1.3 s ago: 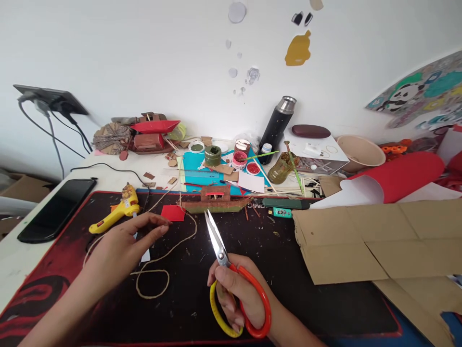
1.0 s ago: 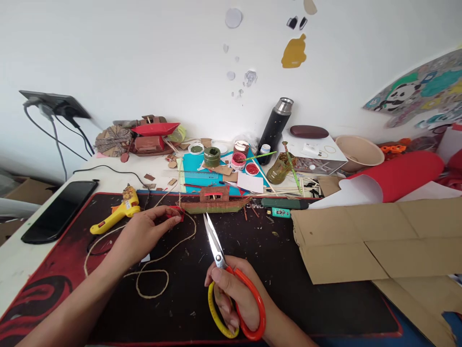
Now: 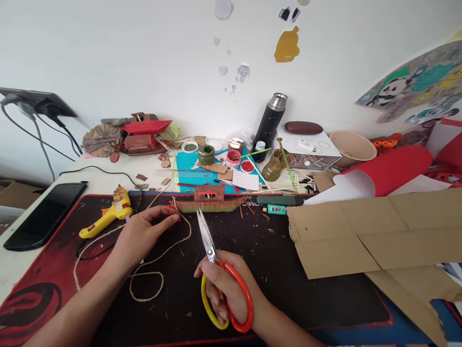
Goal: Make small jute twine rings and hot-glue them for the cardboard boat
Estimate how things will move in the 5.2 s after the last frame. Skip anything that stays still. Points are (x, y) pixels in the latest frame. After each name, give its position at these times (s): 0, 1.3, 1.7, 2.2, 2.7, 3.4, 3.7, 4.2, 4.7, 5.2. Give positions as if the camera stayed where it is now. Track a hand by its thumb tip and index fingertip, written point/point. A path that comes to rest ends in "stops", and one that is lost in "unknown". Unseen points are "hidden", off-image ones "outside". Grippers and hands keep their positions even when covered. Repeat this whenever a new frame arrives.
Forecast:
scissors with red and yellow handles: (218, 270) (219, 254) (226, 250) (227, 248) (225, 247) (218, 248) (218, 252) stops
long jute twine strand: (142, 274) (95, 292) (104, 286) (111, 283) (111, 282) (177, 278) (178, 281) (180, 283) (181, 287) (181, 289)
short jute twine piece: hidden hidden (204, 239) (208, 253) (208, 252) (193, 238) (198, 240) (199, 242) (197, 246) (197, 248)
left hand: (182, 214)/(179, 218) (198, 225)/(197, 230) (200, 243)/(199, 249) (208, 259)/(206, 268) (207, 258)/(205, 269) (194, 224)/(192, 227) (201, 229)/(198, 234) (202, 232)/(198, 236) stops
right hand: (203, 260)/(196, 276) (197, 241)/(199, 248) (208, 235)/(207, 243) (210, 234)/(208, 243) (205, 236)/(208, 246) (192, 251)/(202, 256) (192, 259)/(203, 262) (195, 255)/(204, 260) (190, 258)/(201, 261) (190, 259)/(201, 263)

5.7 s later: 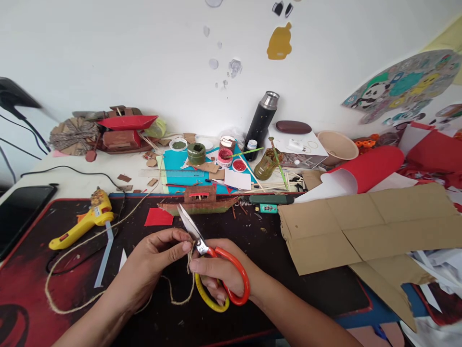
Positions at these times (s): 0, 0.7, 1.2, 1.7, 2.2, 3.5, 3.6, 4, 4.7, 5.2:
scissors with red and yellow handles: (212, 259) (208, 262) (209, 263) (218, 246) (216, 250) (219, 249) (221, 249) (219, 261) (199, 297) (194, 291)
long jute twine strand: (173, 302) (174, 305) (173, 305) (176, 305) (177, 305) (177, 299) (177, 291) (147, 280) (128, 290) (136, 287)
short jute twine piece: (191, 254) (190, 255) (192, 252) (195, 251) (196, 255) (193, 248) (187, 256) (156, 237) (154, 212) (156, 221)
left hand: (197, 242)/(191, 243) (197, 251)/(188, 250) (194, 249)/(187, 252) (198, 253)/(190, 255) (200, 253)/(192, 257) (191, 255)/(188, 245) (188, 256)/(182, 246) (157, 228)/(151, 222) (153, 205)/(137, 199) (161, 209)/(141, 203)
right hand: (181, 268)/(194, 271) (176, 276)/(195, 272) (176, 275)/(195, 270) (197, 241)/(201, 248) (189, 246)/(198, 251) (197, 243)/(201, 249) (199, 243)/(202, 249) (205, 254)/(195, 265) (210, 288)/(166, 323) (207, 274)/(159, 310)

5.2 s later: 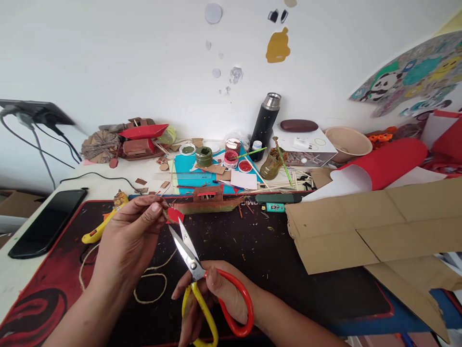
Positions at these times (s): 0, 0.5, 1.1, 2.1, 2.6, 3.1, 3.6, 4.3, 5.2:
scissors with red and yellow handles: (203, 282) (202, 275) (203, 271) (203, 268) (199, 279) (204, 287) (237, 269) (236, 261) (222, 249)
long jute twine strand: (152, 273) (159, 272) (161, 272) (163, 271) (159, 272) (149, 271) (149, 271) (165, 290) (168, 288)
short jute twine piece: (167, 216) (176, 222) (178, 227) (180, 230) (177, 234) (169, 239) hidden hidden hidden
left hand: (172, 205)/(154, 200) (170, 214)/(161, 210) (177, 224)/(164, 217) (177, 223)/(167, 220) (176, 235)/(167, 229) (164, 229)/(160, 227) (188, 240)/(194, 237) (193, 240)/(192, 242) (197, 255)/(195, 256)
right hand: (213, 266)/(172, 298) (207, 255)/(173, 286) (204, 249)/(175, 284) (199, 252)/(184, 284) (187, 267)/(184, 295) (186, 282)/(190, 309) (229, 255)/(224, 283) (225, 248)/(217, 269) (202, 241)/(208, 252)

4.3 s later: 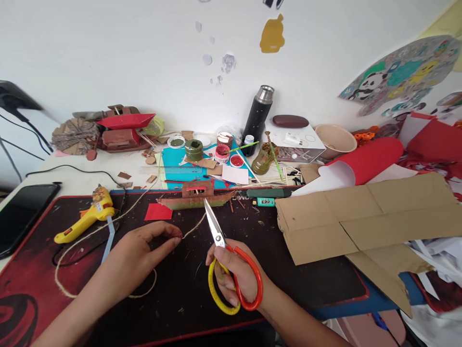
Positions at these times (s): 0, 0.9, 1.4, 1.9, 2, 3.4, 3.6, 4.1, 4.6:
scissors with red and yellow handles: (226, 256) (212, 245) (203, 261) (204, 261) (205, 261) (205, 255) (206, 253) (205, 256) (205, 258)
long jute twine strand: (150, 289) (154, 288) (159, 278) (163, 276) (163, 275) (165, 277) (165, 278) stops
short jute twine piece: hidden hidden (177, 261) (180, 262) (180, 262) (186, 249) (188, 247) (190, 249) (174, 237)
left hand: (182, 237)/(181, 238) (186, 251)/(184, 253) (189, 250)/(186, 242) (191, 249)/(190, 245) (191, 247)/(191, 245) (189, 247)/(178, 244) (189, 246)/(177, 247) (192, 249)/(180, 250) (193, 251)/(182, 252)
right hand: (215, 244)/(207, 264) (191, 238)/(197, 248) (170, 278)/(188, 274) (172, 280)/(191, 273) (171, 280)/(190, 272) (178, 257)/(189, 262) (179, 257)/(189, 259) (174, 267)/(187, 263) (173, 267)/(189, 266)

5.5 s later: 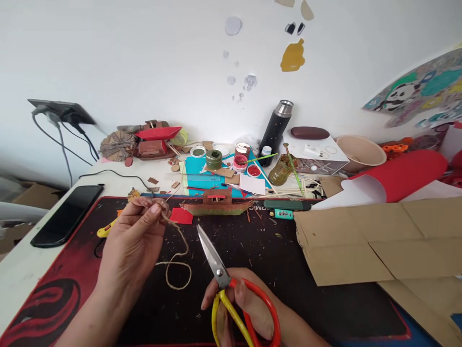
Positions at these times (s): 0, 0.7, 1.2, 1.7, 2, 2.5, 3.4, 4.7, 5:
scissors with red and yellow handles: (229, 292) (196, 287) (195, 280) (194, 279) (194, 278) (198, 286) (249, 257) (264, 257) (264, 258)
long jute twine strand: (170, 262) (167, 264) (168, 264) (168, 263) (168, 264) (140, 274) stops
short jute twine piece: (166, 214) (173, 224) (176, 229) (178, 232) (178, 231) (172, 230) hidden hidden hidden
left hand: (167, 204)/(149, 206) (168, 212)/(146, 215) (172, 222)/(151, 225) (174, 225)/(154, 226) (174, 227)/(154, 228) (174, 223)/(149, 225) (204, 247)/(210, 235) (217, 257)/(232, 242) (224, 245)/(238, 236)
right hand: (236, 278)/(203, 306) (206, 252)/(165, 308) (198, 247)/(161, 296) (194, 257)/(169, 300) (194, 258)/(174, 297) (191, 269)/(182, 308) (240, 242)/(233, 265) (257, 243)/(246, 261) (256, 244)/(245, 261)

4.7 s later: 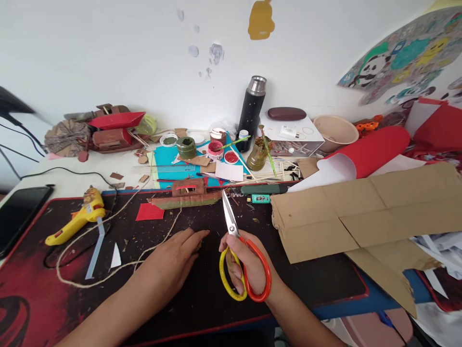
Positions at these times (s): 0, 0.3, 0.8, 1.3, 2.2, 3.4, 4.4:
scissors with red and yellow handles: (237, 245) (237, 246) (237, 245) (237, 247) (235, 249) (227, 247) (224, 243)
short jute twine piece: hidden hidden (206, 237) (202, 241) (201, 242) (197, 230) (184, 229)
left hand: (193, 249)/(209, 233) (199, 236)/(215, 226) (198, 232)/(210, 227) (187, 234)/(187, 232) (191, 243)/(192, 238) (197, 231)/(190, 241) (186, 236)/(179, 241)
right hand: (227, 232)/(220, 250) (226, 233)/(219, 250) (226, 234)/(219, 252) (225, 236)/(218, 253) (223, 239)/(217, 254) (212, 234)/(207, 247) (200, 234)/(208, 242)

